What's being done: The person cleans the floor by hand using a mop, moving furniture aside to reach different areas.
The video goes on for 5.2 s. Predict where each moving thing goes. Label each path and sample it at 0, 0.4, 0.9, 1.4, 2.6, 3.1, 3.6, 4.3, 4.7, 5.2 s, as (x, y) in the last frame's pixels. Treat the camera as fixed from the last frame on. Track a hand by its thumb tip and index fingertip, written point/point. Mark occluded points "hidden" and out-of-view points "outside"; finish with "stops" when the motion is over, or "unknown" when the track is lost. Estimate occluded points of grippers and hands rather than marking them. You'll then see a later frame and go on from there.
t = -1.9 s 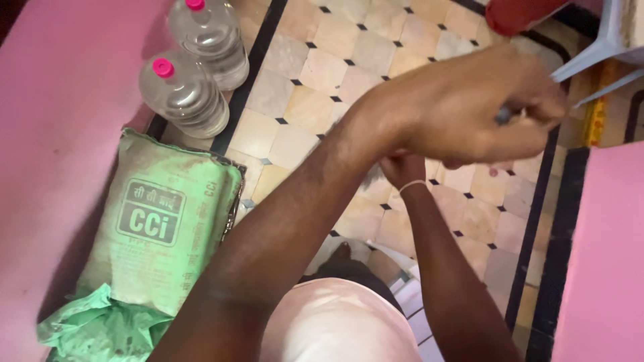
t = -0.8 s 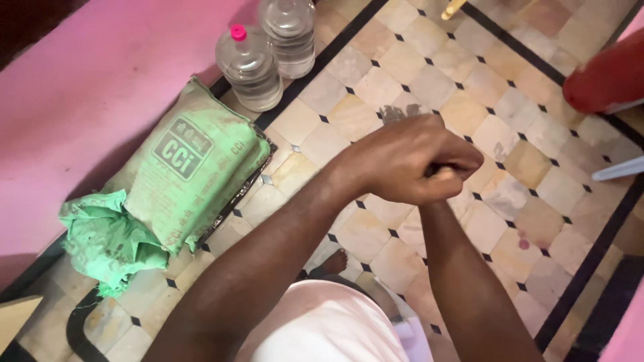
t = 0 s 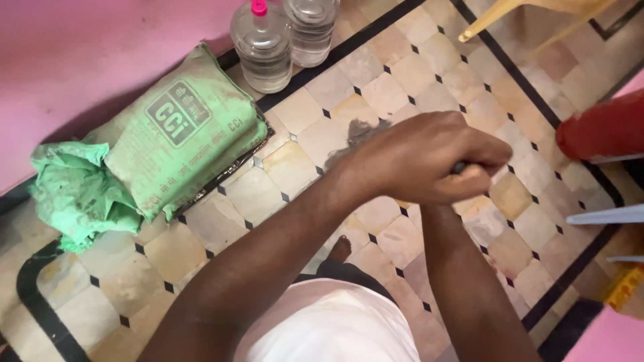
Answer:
red-handled string mop: (408, 161) (440, 159) (419, 167) (441, 148) (433, 131) (380, 130) (441, 95) (392, 81) (433, 56) (429, 51)
left hand: (473, 170)/(464, 167) (484, 164)/(469, 153) (473, 191)/(441, 188) (505, 158)/(496, 154) (499, 176)/(502, 171) (443, 156)/(439, 155) (550, 46)/(524, 52) (516, 5)/(497, 17) (549, 13)/(531, 18) outside
right hand: (421, 144)/(418, 142) (416, 140)/(415, 133) (359, 166)/(359, 151) (415, 125)/(403, 120) (394, 136)/(401, 136) (333, 128)/(333, 125) (417, 54)/(415, 57) (334, 65)/(335, 59) (355, 69)/(352, 54) (384, 59)/(382, 42)

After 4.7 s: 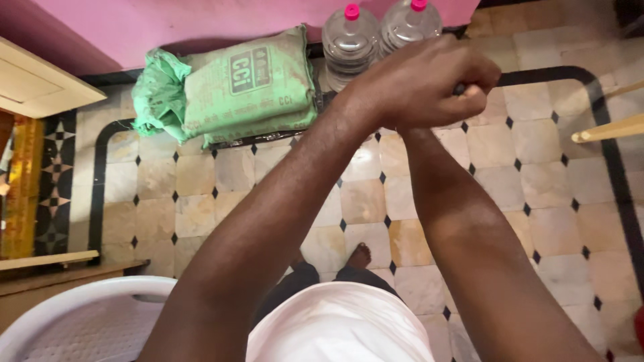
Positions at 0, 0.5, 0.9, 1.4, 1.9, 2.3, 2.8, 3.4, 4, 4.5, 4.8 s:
red-handled string mop: (418, 106) (428, 103) (391, 92) (404, 109) (424, 126) (347, 145) (292, 190) (239, 327) (300, 276) (370, 327) outside
white plastic armchair: (96, 327) (96, 327) (96, 327) (96, 327) (96, 327) (96, 327) (96, 327) (96, 327) outside (156, 359) (179, 317)
left hand: (472, 94)/(458, 92) (495, 61)/(478, 63) (468, 16)/(461, 37) (508, 68)/(493, 73) (466, 98)/(468, 92) (347, 118)/(332, 135) (292, 210)/(291, 213) outside (239, 319)/(220, 323) (265, 305)/(239, 306) (297, 302)/(272, 291)
right hand: (373, 92)/(378, 78) (414, 99)/(421, 82) (376, 90)/(382, 86) (393, 113)/(399, 102) (411, 112)/(418, 101) (351, 146)/(363, 139) (327, 175)/(336, 159) (263, 266)/(265, 255) (275, 291)/(291, 290) (389, 325)/(393, 339) outside

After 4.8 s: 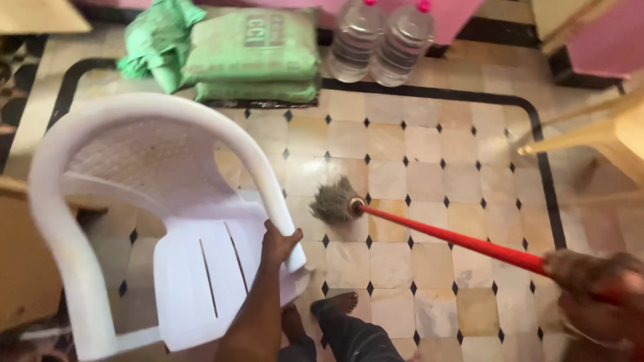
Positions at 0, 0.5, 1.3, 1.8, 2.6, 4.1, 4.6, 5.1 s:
red-handled string mop: (473, 244) outside (577, 361) (505, 271) outside outside outside outside
white plastic armchair: (176, 226) (365, 124) (544, 179) (544, 179) (544, 179) hidden hidden hidden
left hand: (300, 231)/(271, 223) (403, 215)/(394, 188) outside outside outside outside outside outside
right hand: (557, 262)/(539, 279) (536, 297)/(527, 311) (482, 250)/(478, 263) (456, 248)/(451, 265) outside outside outside outside

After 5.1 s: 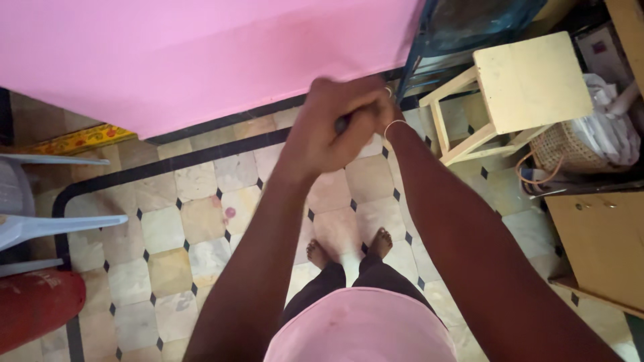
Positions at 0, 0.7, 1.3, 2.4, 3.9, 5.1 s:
red-handled string mop: (367, 111) (331, 134) (386, 127) (340, 153) (357, 162) (323, 187)
left hand: (365, 112)/(376, 121) (401, 85)/(388, 91) (419, 91)/(414, 102) (386, 144)/(385, 151) (386, 199)/(388, 196) (338, 204)/(360, 213)
right hand: (352, 116)/(350, 100) (296, 99)/(293, 86) (367, 100)/(370, 87) (328, 102)/(319, 92) (324, 132)/(319, 111) (291, 180)/(285, 158)

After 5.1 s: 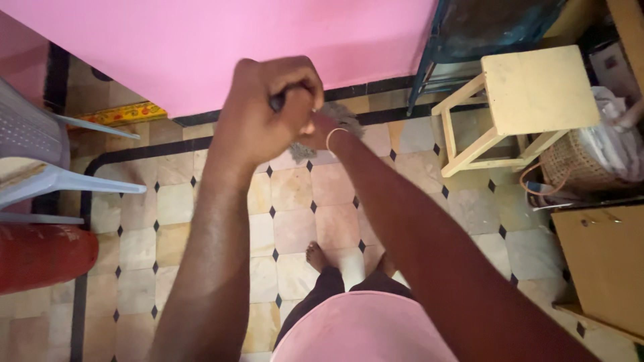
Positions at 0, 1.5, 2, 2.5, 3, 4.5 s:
red-handled string mop: (307, 129) (304, 160) (380, 183) (377, 169) (327, 193) (321, 197)
left hand: (295, 89)/(315, 104) (278, 165)/(278, 170) (409, 190)/(411, 182) (355, 169)/(372, 183) (350, 213)/(363, 216) (321, 225)/(318, 230)
right hand: (288, 139)/(285, 119) (299, 138)/(295, 124) (357, 158)/(355, 135) (360, 163)/(363, 147) (312, 159)/(300, 151) (306, 170)/(301, 158)

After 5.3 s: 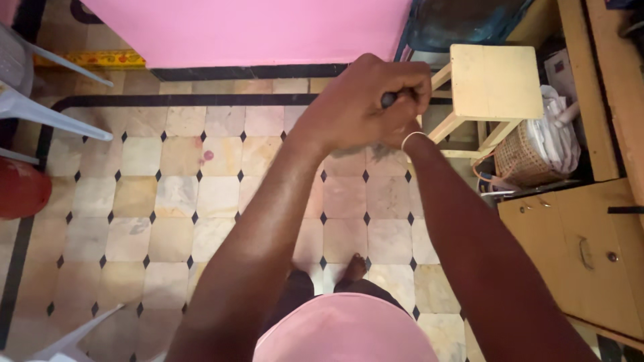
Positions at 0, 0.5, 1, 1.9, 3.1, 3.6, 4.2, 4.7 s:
red-handled string mop: (382, 126) (319, 123) (286, 141) (322, 122) (349, 130) (269, 137) (338, 165) (363, 157)
left hand: (408, 106)/(411, 104) (280, 75)/(299, 97) (269, 105)/(279, 107) (305, 85)/(316, 99) (339, 100)/(350, 112) (222, 98)/(239, 113) (345, 160)/(357, 157) (370, 143)/(382, 152)
right hand: (367, 123)/(369, 109) (310, 135)/(316, 125) (289, 108)/(281, 99) (307, 105)/(303, 101) (349, 134)/(357, 122) (258, 142)/(260, 125) (320, 153)/(313, 135) (345, 156)/(349, 137)

